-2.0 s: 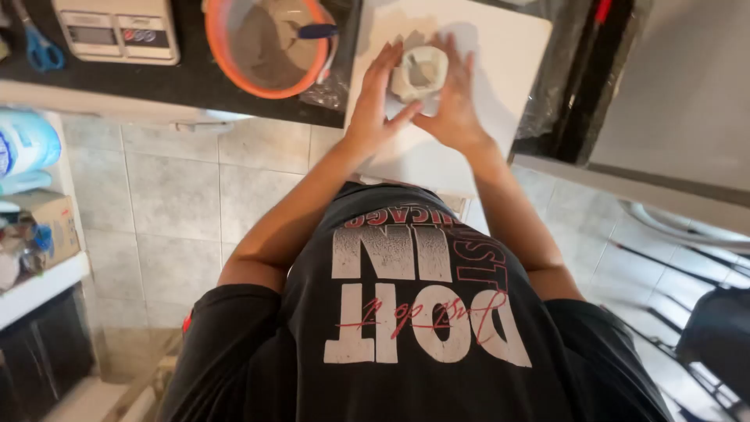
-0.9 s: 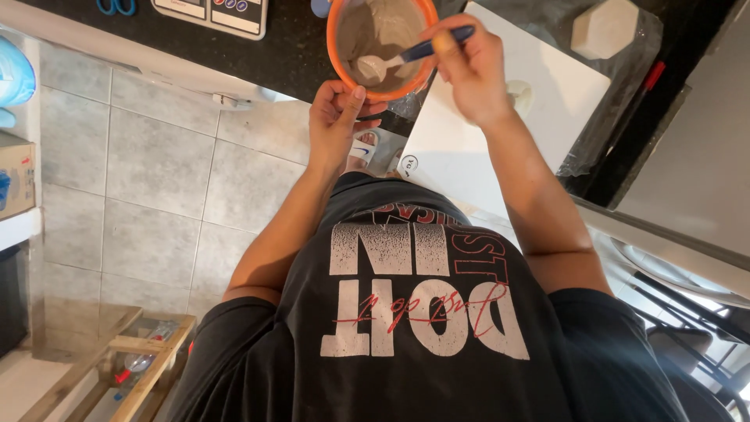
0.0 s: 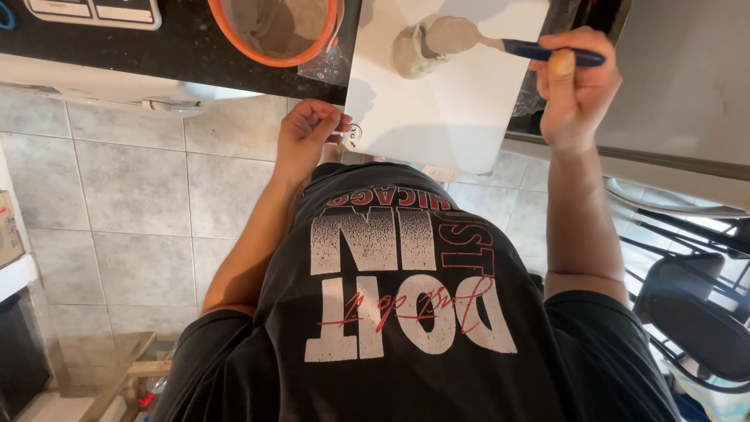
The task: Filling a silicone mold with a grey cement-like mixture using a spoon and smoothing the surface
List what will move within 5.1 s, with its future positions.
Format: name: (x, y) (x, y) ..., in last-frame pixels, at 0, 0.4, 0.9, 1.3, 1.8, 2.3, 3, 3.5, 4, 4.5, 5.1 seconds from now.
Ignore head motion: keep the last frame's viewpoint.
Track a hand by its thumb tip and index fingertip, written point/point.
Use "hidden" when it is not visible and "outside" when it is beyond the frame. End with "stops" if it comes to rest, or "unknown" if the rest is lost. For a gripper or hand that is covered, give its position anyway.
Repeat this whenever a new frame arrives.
white silicone mold: (416, 52) (416, 52) (416, 52) (416, 52) (416, 52) (416, 52) (440, 36) stops
spoon with dark blue handle: (513, 47) (476, 73) (467, 78) (476, 78) (478, 24) (298, 34) stops
left hand: (337, 113)/(335, 117) (337, 118)/(336, 122) (340, 119)/(339, 123) (340, 118)/(339, 120) (324, 119)/(322, 122) (340, 112)/(339, 106) (441, 66)/(426, 12) (438, 65)/(432, 17) (440, 62)/(439, 15) (437, 63)/(434, 14) (440, 81)/(416, 30)
right hand: (564, 49)/(549, 44) (496, 104)/(491, 91) (477, 103)/(476, 96) (492, 113)/(489, 98) (527, 40)/(515, 25) (363, 96)/(366, 60) (420, 71)/(450, 24) (419, 69)/(442, 31) (412, 69)/(447, 32) (414, 67)/(451, 28) (428, 69)/(440, 7)

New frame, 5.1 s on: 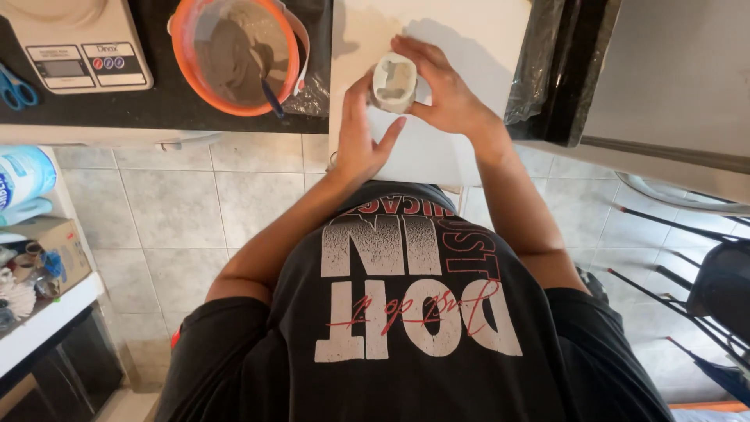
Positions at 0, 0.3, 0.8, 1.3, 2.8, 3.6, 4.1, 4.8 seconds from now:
white silicone mold: (394, 82) (399, 84) (393, 82) (386, 77) (396, 90) (396, 92) (392, 89) (377, 83)
spoon with dark blue handle: (265, 86) (265, 86) (265, 86) (265, 86) (265, 86) (265, 86) (265, 86) (264, 44)
left hand: (404, 116)/(373, 71) (419, 107)/(402, 57) (411, 99)/(391, 56) (405, 95)/(380, 50) (411, 98)/(387, 48) (400, 100)/(392, 56) (402, 93)/(385, 51) (342, 118)/(331, 99)
right hand: (396, 101)/(396, 44) (384, 106)/(420, 63) (380, 101)/(402, 55) (376, 98)/(392, 50) (383, 97)/(418, 40) (381, 102)/(419, 40) (374, 101)/(414, 41) (236, 49)/(232, 40)

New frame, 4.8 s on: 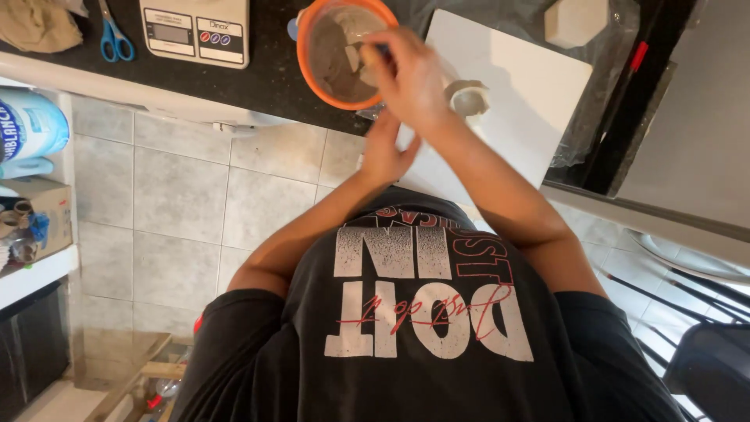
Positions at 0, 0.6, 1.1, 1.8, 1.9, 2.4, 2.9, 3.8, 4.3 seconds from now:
spoon with dark blue handle: (373, 52) (393, 60) (563, 97) (495, 131) (498, 130) (587, 103) (355, 85) stops
left hand: (416, 131)/(412, 112) (362, 136)/(316, 104) (375, 153)/(359, 126) (375, 158)/(366, 138) (375, 158)/(366, 138) (378, 161)/(395, 159) (404, 167)/(404, 162) (481, 117)/(484, 75) (480, 114)/(482, 72)
right hand: (370, 48)/(368, 40) (441, 34)/(426, 39) (657, 107)/(630, 104) (510, 157)/(508, 154) (514, 160)/(512, 156) (673, 121)/(645, 117) (387, 134)/(397, 106) (467, 115)/(512, 78) (466, 111)/(510, 75)

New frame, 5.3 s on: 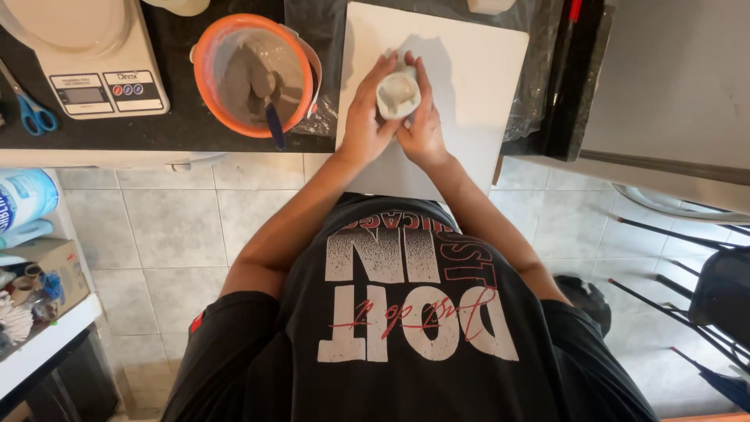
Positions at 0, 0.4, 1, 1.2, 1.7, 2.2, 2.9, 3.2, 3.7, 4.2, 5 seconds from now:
white silicone mold: (397, 94) (396, 100) (404, 107) (407, 101) (404, 98) (409, 99) (412, 97) (414, 96) (419, 89) stops
left hand: (407, 105)/(392, 60) (401, 111)/(384, 68) (431, 119)/(409, 61) (428, 107)/(415, 66) (422, 111)/(384, 60) (423, 115)/(416, 68) (428, 107)/(412, 67) (428, 108)/(412, 66) (421, 114)/(399, 72) (428, 110)/(413, 66) (430, 110)/(416, 67)
right hand: (389, 108)/(423, 61) (392, 115)/(412, 63) (391, 117)/(418, 69) (396, 115)/(421, 65) (390, 127)/(402, 59) (394, 114)/(422, 72) (404, 113)/(421, 66) (409, 113)/(423, 66) (413, 123)/(431, 66) (405, 113)/(426, 80) (406, 115)/(435, 74)

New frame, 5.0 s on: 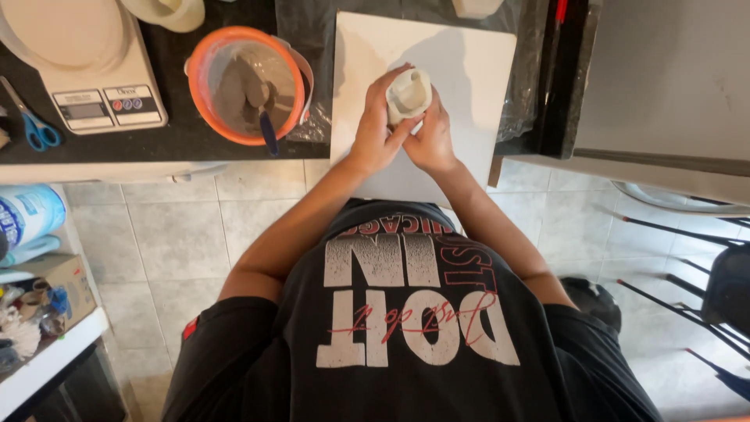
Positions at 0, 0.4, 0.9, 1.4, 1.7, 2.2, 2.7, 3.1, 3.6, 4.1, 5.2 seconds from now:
white silicone mold: (408, 95) (405, 93) (404, 84) (399, 97) (402, 92) (438, 120) (439, 116) (404, 91) (401, 103) (265, 216) (212, 183)
spoon with dark blue handle: (264, 116) (264, 116) (264, 116) (264, 116) (264, 116) (264, 116) (264, 116) (264, 116) (264, 116) (264, 116) (317, 60)
left hand: (420, 113)/(404, 71) (417, 111)/(399, 70) (413, 101)/(396, 60) (413, 128)/(388, 77) (420, 124)/(408, 70) (449, 149)/(450, 99) (446, 140)/(448, 86) (418, 108)/(398, 64) (407, 149)/(390, 78) (300, 218)/(258, 191) (240, 182)/(203, 164)
right hand: (398, 119)/(424, 78) (401, 117)/(411, 85) (395, 107)/(414, 72) (397, 126)/(407, 71) (385, 117)/(413, 75) (413, 137)/(452, 105) (414, 130)/(448, 100) (386, 110)/(415, 67) (389, 128)/(413, 80) (286, 167)/(270, 129) (349, 56)/(334, 48)

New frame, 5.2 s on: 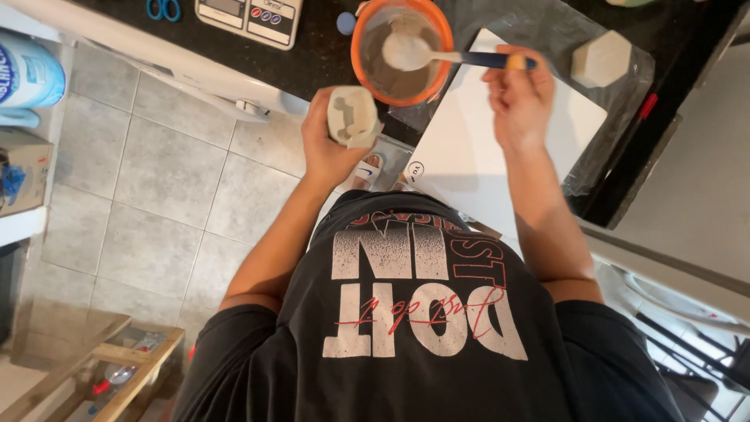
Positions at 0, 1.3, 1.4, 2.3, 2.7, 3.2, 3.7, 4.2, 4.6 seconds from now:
white silicone mold: (353, 116) (413, 60) (411, 59) (475, 144) (527, 124) (516, 122) (513, 126) stops
spoon with dark blue handle: (462, 57) (478, 114) (523, 96) (420, 67) stops
left hand: (377, 127)/(355, 96) (442, 74)/(410, 29) (444, 74)/(408, 25) (499, 157)/(484, 122) (526, 143)/(517, 103) (525, 136)/(532, 95) (524, 130)/(525, 94) (525, 135)/(529, 103) (523, 138)/(521, 97)
right hand: (507, 65)/(503, 53) (504, 182)/(511, 149) (606, 150)/(591, 135) (509, 171)/(515, 141) (516, 143)/(552, 107) (492, 138)/(544, 97) (488, 136)/(547, 92) (491, 142)/(556, 93) (487, 141)/(546, 96)

